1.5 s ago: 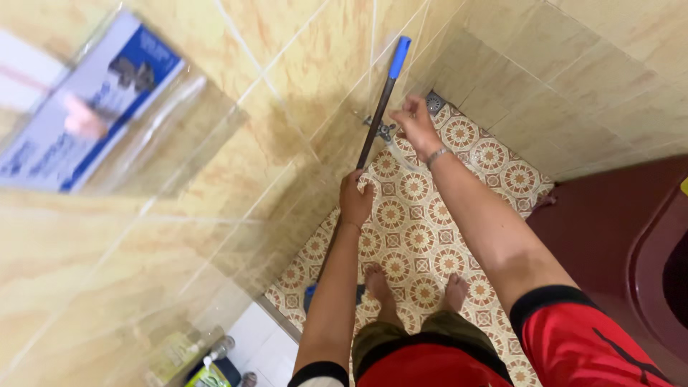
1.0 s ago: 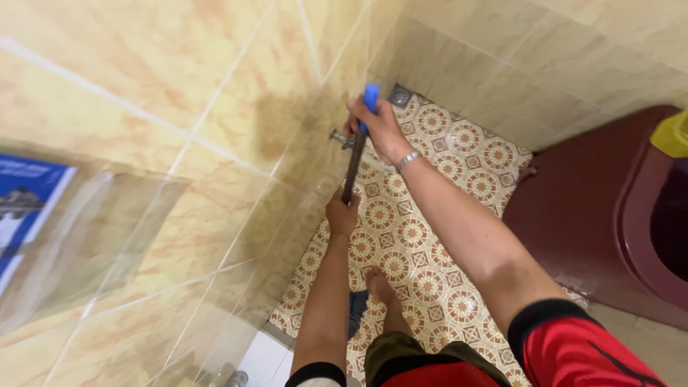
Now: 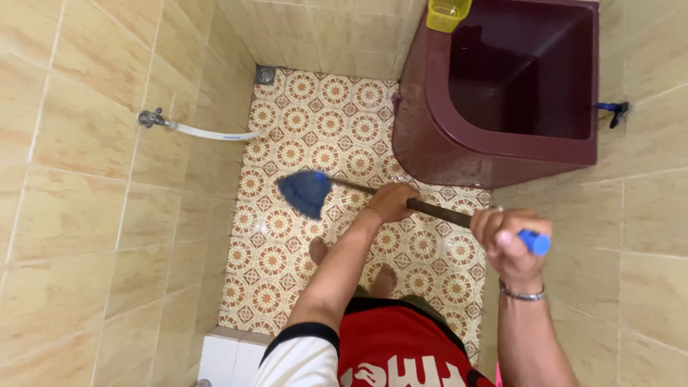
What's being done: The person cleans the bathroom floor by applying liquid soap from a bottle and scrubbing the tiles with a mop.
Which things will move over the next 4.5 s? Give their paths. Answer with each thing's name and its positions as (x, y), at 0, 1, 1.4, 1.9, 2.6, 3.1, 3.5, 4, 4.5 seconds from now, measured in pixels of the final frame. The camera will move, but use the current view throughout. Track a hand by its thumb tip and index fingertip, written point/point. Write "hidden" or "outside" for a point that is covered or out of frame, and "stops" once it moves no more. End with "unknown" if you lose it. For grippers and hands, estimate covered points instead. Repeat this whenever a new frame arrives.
mop with blue head and dark handle: (414, 204) (365, 136) (313, 123) (362, 167) (454, 282) (496, 251) (568, 202) (617, 166) (622, 152)
left hand: (416, 208)/(414, 207) (352, 117)/(353, 113) (316, 96)/(307, 95) (376, 162)/(361, 155) (484, 307)/(477, 303) (534, 263)/(530, 261) (627, 208)/(606, 202) (677, 158)/outside (668, 170)/outside
right hand: (503, 235)/(502, 253) (379, 113)/(383, 133) (296, 94)/(305, 104) (384, 139)/(390, 175) outside (618, 305)/(591, 320) outside outside outside

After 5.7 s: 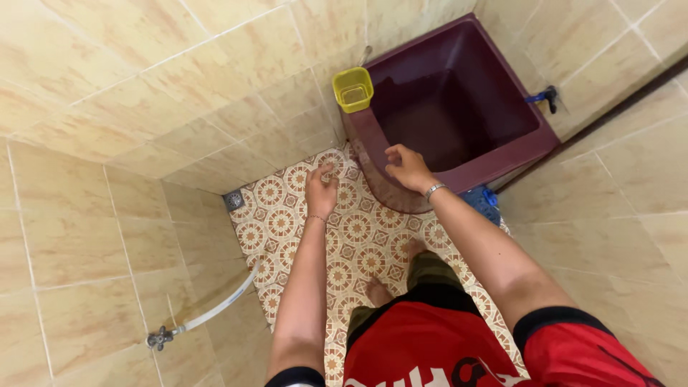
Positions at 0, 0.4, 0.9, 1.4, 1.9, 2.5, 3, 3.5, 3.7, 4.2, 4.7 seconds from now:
yellow plastic water dipper: (353, 89) (353, 89) (345, 70) (438, 101) (387, 92) (313, 108) (250, 235) (294, 304) (319, 326) outside outside
left hand: (335, 178)/(332, 167) (321, 160)/(320, 154) (338, 94)/(329, 85) (376, 103)/(376, 98) (353, 98)/(352, 92) (310, 160)/(314, 159) (267, 258)/(271, 252) (323, 326)/(323, 320) (346, 337)/(346, 329) outside outside
right hand: (387, 166)/(388, 150) (363, 120)/(372, 118) (364, 91)/(361, 89) (429, 122)/(432, 129) (400, 114)/(403, 107) (342, 119)/(337, 107) (270, 212)/(259, 201) (304, 272)/(294, 263) (323, 293)/(312, 284) outside/(336, 386) outside

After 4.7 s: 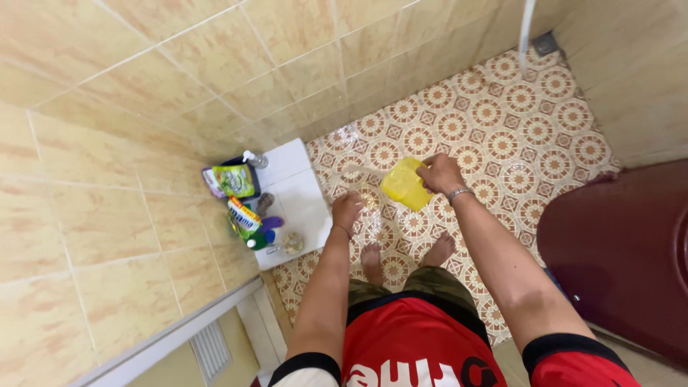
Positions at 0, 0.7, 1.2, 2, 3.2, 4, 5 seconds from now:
yellow plastic water dipper: (407, 184) (555, 187) (682, 145) outside outside stops
left hand: (356, 191)/(360, 192) (524, 176)/(524, 177) (617, 171)/(617, 174) outside (634, 107)/(625, 107) (379, 210)/(375, 203) (309, 254)/(300, 253)
right hand: (420, 169)/(423, 165) (608, 190)/(619, 186) outside outside outside (454, 169)/(449, 163) (393, 222)/(393, 226)

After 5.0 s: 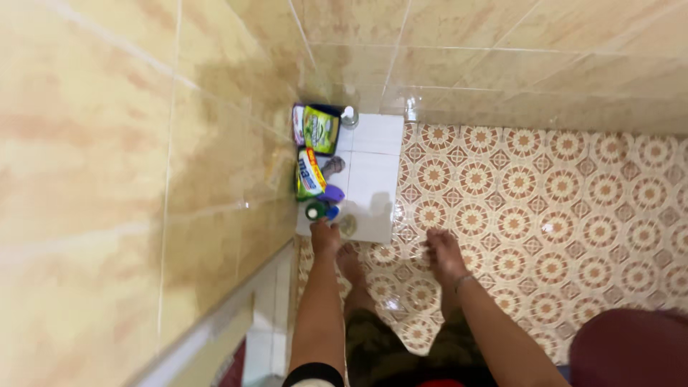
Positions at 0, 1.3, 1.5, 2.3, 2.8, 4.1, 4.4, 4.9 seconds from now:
green liquid soap bottle: (316, 211) (302, 167) (366, 212) (522, 341) (519, 292) (478, 276) (476, 284) (467, 307)
left hand: (336, 220)/(327, 214) (301, 181)/(303, 169) (348, 227)/(359, 214) outside (607, 301)/(575, 272) (513, 276)/(496, 267) (515, 293)/(502, 300) (508, 320)/(495, 327)
right hand: (432, 232)/(429, 234) (368, 246)/(376, 233) (373, 251)/(394, 227) (512, 359)/(555, 352) (510, 315)/(553, 317) (516, 282)/(493, 275) (520, 294)/(492, 281) (514, 328)/(487, 312)

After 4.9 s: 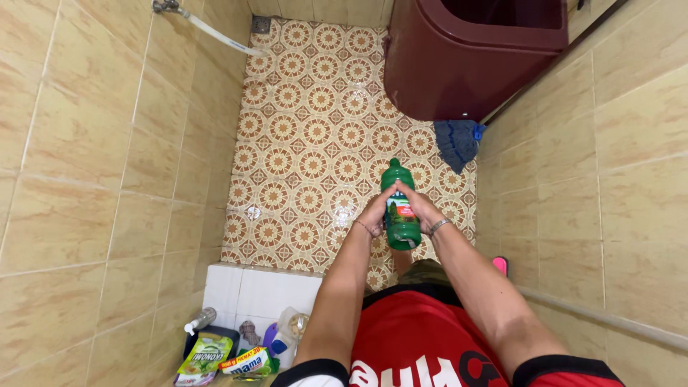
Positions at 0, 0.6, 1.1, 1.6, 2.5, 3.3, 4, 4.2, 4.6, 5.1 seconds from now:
green liquid soap bottle: (400, 206) (338, 204) (387, 191) (374, 213) (405, 239) (450, 298) (361, 286) (325, 282) (274, 267) (279, 219)
left hand: (394, 184)/(405, 191) (327, 184)/(339, 184) (381, 167)/(392, 169) (364, 191)/(377, 194) (396, 214)/(405, 218) (427, 271)/(434, 273) (324, 247)/(317, 234) (301, 243)/(292, 228) (251, 229)/(236, 212) (251, 204)/(219, 208)
right hand: (396, 181)/(389, 199) (329, 180)/(329, 195) (382, 163)/(376, 180) (369, 188)/(370, 201) (396, 213)/(393, 228) (426, 271)/(422, 285) (356, 286)/(359, 257) (326, 280)/(332, 248) (282, 261)/(293, 230) (292, 229)/(293, 199)

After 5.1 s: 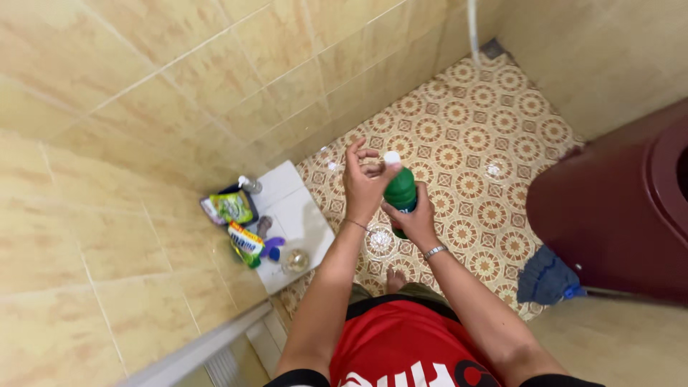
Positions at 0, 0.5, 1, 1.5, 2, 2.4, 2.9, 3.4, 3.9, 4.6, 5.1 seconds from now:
green liquid soap bottle: (400, 191) (396, 196) (372, 210) (362, 238) (261, 267) (253, 278) (257, 272) (258, 266) (304, 283) hidden hidden
left hand: (385, 162)/(362, 141) (378, 183)/(373, 167) (355, 205)/(336, 192) (348, 243)/(345, 236) (268, 276)/(260, 280) (258, 288)/(252, 290) (259, 288)/(252, 283) (264, 269)/(250, 270) (414, 229)/(411, 221) (630, 272)/(633, 264) outside
right hand: (384, 205)/(406, 189) (386, 218)/(398, 192) (373, 232)/(377, 203) (371, 260)/(367, 230) (383, 272)/(380, 238) (385, 268)/(384, 237) (359, 284)/(359, 257) (373, 290)/(381, 265) (465, 276)/(484, 252) outside outside

